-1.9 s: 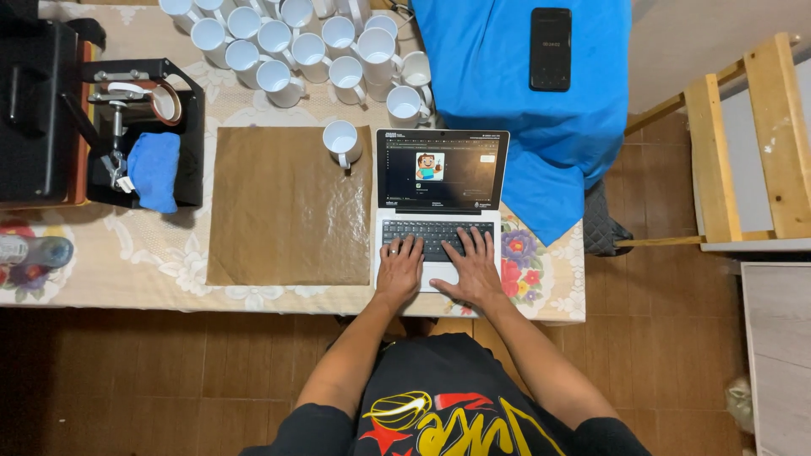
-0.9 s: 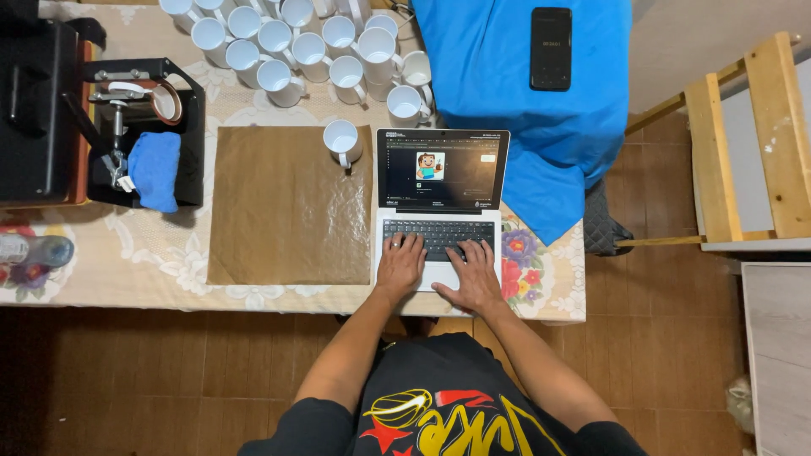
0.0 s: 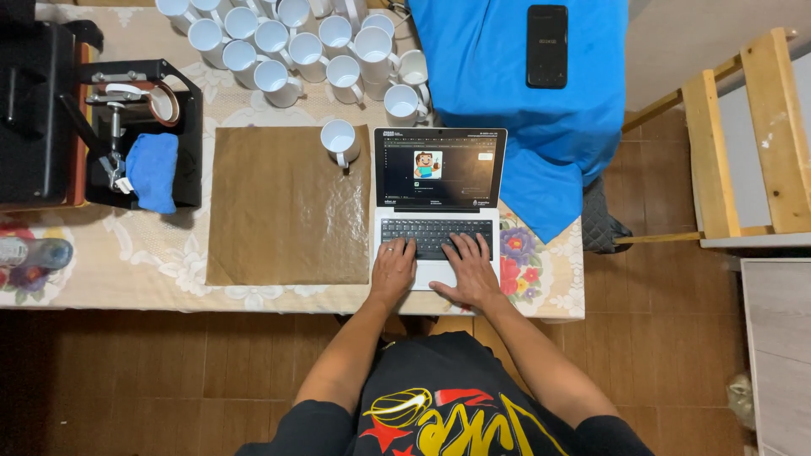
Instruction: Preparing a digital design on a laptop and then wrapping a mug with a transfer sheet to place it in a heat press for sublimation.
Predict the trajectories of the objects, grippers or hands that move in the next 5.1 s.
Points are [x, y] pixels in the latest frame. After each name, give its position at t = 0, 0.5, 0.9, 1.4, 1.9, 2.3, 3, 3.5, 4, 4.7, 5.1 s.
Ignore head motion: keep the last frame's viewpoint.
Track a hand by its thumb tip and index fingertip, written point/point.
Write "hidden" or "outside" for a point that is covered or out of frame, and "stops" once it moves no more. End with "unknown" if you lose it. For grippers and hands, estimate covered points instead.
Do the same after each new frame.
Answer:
left hand: [414, 254]/[414, 240] [414, 255]/[413, 244] [419, 252]/[416, 239] [428, 252]/[426, 236] [427, 255]/[425, 238] [427, 255]/[423, 237] [428, 255]/[422, 237] [432, 253]/[426, 235] [417, 254]/[420, 237] [414, 253]/[418, 233] [425, 251]/[425, 235]
right hand: [428, 284]/[442, 246] [431, 279]/[444, 242] [431, 283]/[446, 246] [428, 284]/[438, 248] [431, 280]/[442, 246] [443, 266]/[460, 232] [427, 283]/[438, 248] [424, 284]/[434, 249] [425, 285]/[438, 249] stops

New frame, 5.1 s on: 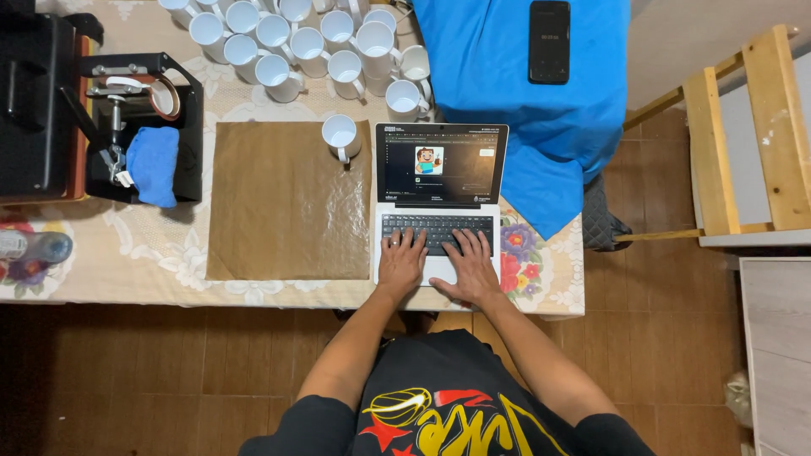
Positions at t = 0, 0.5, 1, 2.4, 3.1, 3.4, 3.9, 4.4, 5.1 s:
left hand: [426, 249]/[426, 233] [429, 250]/[432, 233] [416, 254]/[417, 239] [411, 253]/[424, 241] [418, 254]/[420, 246] [418, 254]/[419, 249] [417, 250]/[417, 238] stops

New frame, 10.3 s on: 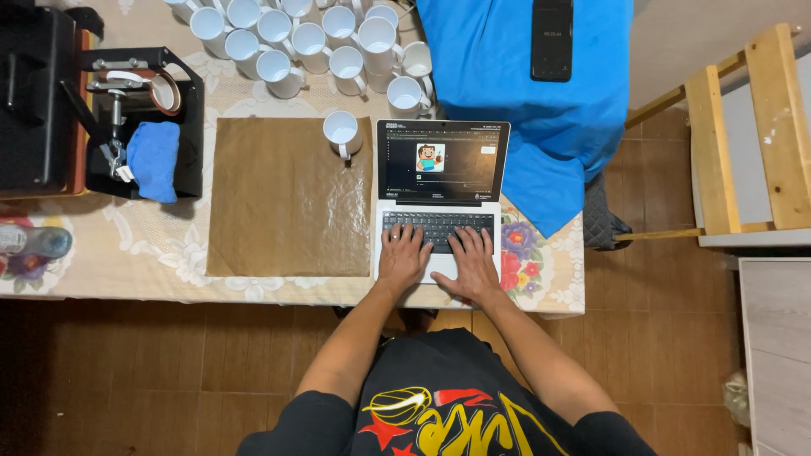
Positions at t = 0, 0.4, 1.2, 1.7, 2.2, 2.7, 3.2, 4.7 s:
right hand: [430, 273]/[448, 237] [428, 276]/[441, 238] [435, 270]/[450, 234] [433, 269]/[451, 232] [437, 267]/[458, 229] [439, 265]/[464, 227] [439, 267]/[461, 236] [441, 265]/[465, 230]

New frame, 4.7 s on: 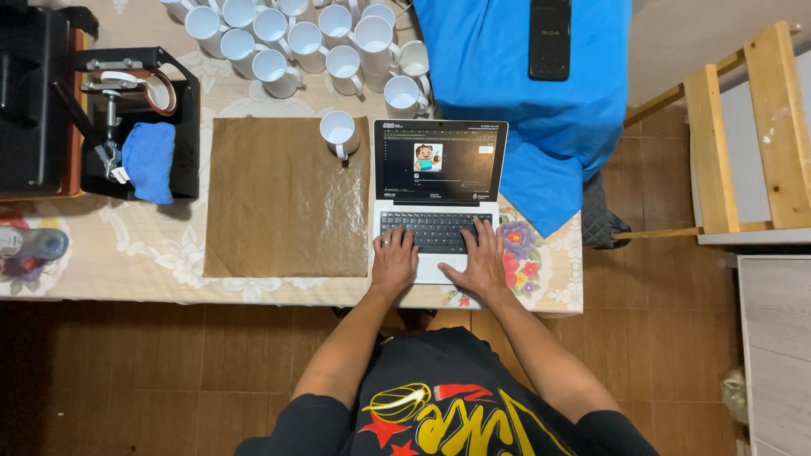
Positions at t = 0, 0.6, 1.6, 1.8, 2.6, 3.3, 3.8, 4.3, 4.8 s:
right hand: [439, 266]/[462, 231] [439, 267]/[462, 231] [439, 264]/[462, 229] [439, 265]/[460, 230] [429, 276]/[438, 243] [427, 276]/[440, 237] [429, 274]/[445, 237] stops

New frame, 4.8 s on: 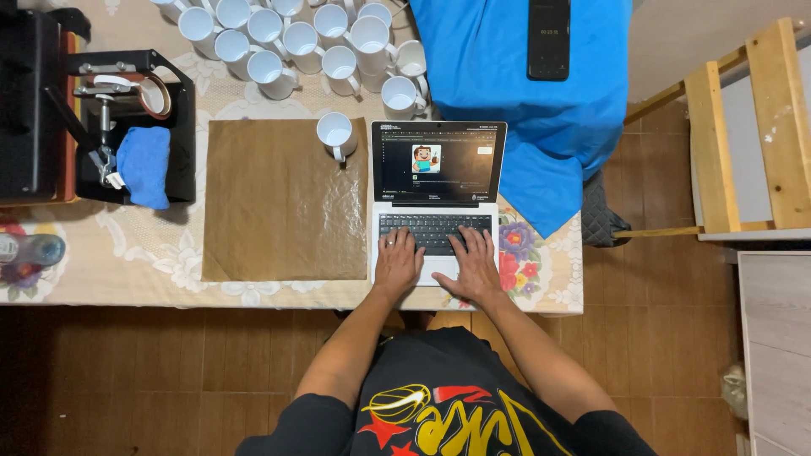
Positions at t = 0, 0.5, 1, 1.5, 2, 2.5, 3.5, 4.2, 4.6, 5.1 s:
left hand: [425, 248]/[415, 239] [424, 247]/[416, 238] [427, 249]/[429, 232] [417, 247]/[415, 232] [417, 247]/[414, 233] [417, 246]/[414, 233] [417, 250]/[414, 239] stops
right hand: [431, 275]/[448, 238] [436, 267]/[460, 231] [428, 280]/[445, 238] [433, 271]/[454, 233] [434, 272]/[454, 234] [433, 272]/[454, 234] [440, 263]/[466, 228] stops

